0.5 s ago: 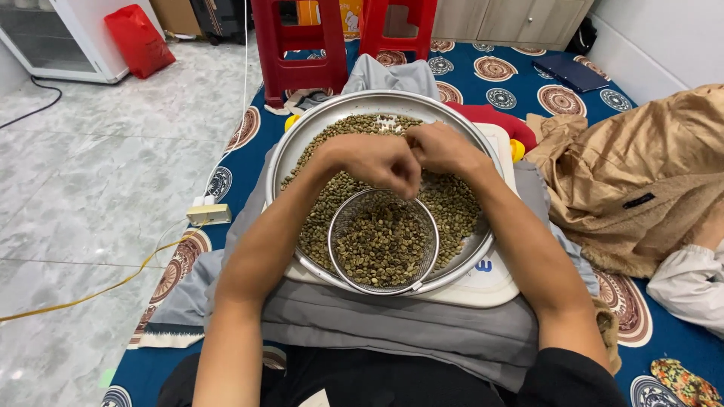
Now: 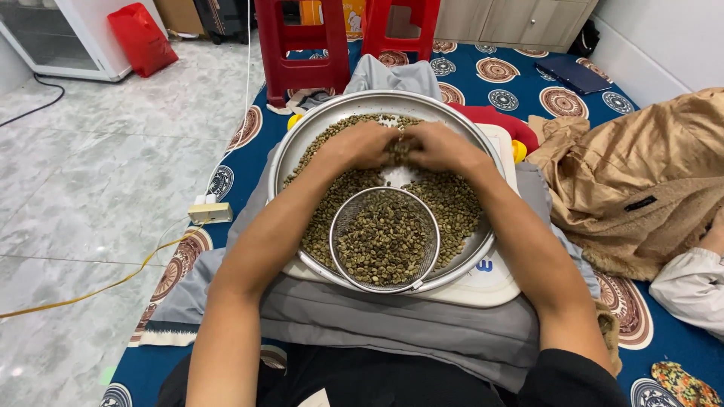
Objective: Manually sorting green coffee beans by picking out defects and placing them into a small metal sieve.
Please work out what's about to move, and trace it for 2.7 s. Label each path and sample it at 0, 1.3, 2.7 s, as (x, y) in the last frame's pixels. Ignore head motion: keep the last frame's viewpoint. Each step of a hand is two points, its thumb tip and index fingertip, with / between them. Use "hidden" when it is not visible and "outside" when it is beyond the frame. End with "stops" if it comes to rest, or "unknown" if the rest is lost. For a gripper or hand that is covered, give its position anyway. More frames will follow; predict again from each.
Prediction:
left hand: (388, 152)/(391, 148) (388, 136)/(387, 135) (384, 141)/(385, 141)

